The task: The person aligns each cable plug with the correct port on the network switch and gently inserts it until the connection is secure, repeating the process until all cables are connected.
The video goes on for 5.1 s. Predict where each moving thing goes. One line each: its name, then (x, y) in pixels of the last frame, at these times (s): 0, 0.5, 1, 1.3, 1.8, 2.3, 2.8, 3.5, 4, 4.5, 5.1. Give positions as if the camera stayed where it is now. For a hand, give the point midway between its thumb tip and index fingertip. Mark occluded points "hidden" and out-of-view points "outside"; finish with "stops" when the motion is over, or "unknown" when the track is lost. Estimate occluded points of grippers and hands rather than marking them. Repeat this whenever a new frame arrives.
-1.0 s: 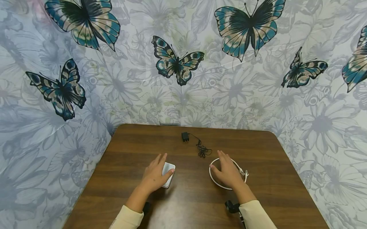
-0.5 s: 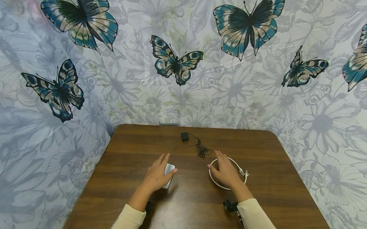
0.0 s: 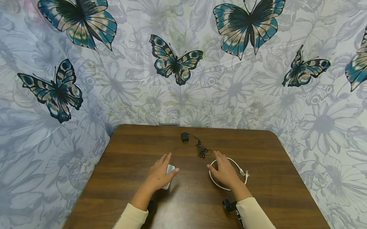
left hand: (174, 161) (175, 162) (177, 161) (177, 159) (178, 160) (179, 160) (182, 160) (185, 161) (186, 161) (188, 163) (192, 164)

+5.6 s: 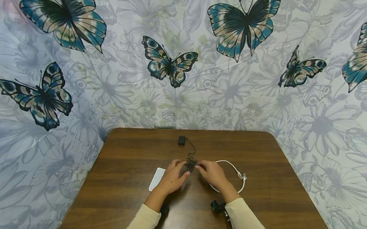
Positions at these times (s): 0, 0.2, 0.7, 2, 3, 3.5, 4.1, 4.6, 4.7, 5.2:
black power adapter with cable: (191, 162) (190, 162) (190, 164) (189, 164) (185, 162) stops
left hand: (187, 168) (187, 168) (186, 167) (187, 167) (192, 173) (193, 175) (194, 178) (197, 180) stops
right hand: (195, 168) (195, 168) (192, 173) (188, 184) (192, 169) (193, 164) stops

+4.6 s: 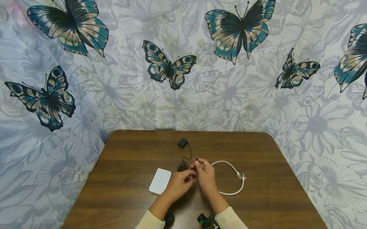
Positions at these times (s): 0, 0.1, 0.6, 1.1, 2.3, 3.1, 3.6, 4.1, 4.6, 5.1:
left hand: (196, 180) (197, 180) (197, 181) (197, 184) (184, 177) (180, 177) (176, 177) stops

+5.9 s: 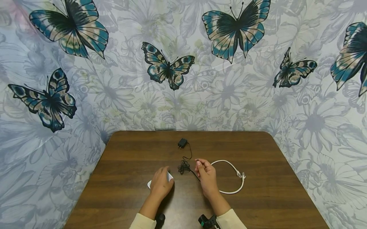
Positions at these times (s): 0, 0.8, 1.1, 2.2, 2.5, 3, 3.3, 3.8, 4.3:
white network switch: (163, 180) (167, 178) (167, 178) (174, 178) (176, 177) (178, 175) (179, 174) stops
left hand: (170, 174) (170, 177) (169, 178) (175, 177) (177, 175) (180, 174) (180, 172) stops
right hand: (196, 162) (196, 163) (196, 163) (196, 165) (195, 166) (192, 167) (191, 169) (188, 172) (188, 174)

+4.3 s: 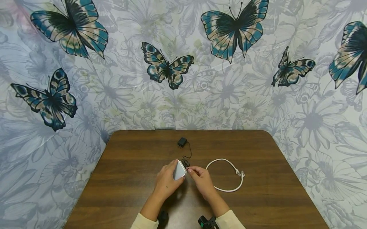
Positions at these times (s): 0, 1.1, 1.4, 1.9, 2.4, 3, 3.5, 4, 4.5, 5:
white network switch: (179, 171) (181, 171) (182, 173) (183, 178) (180, 179) (181, 180) (184, 180) stops
left hand: (180, 169) (182, 170) (185, 172) (187, 176) (184, 177) (185, 179) (188, 180) stops

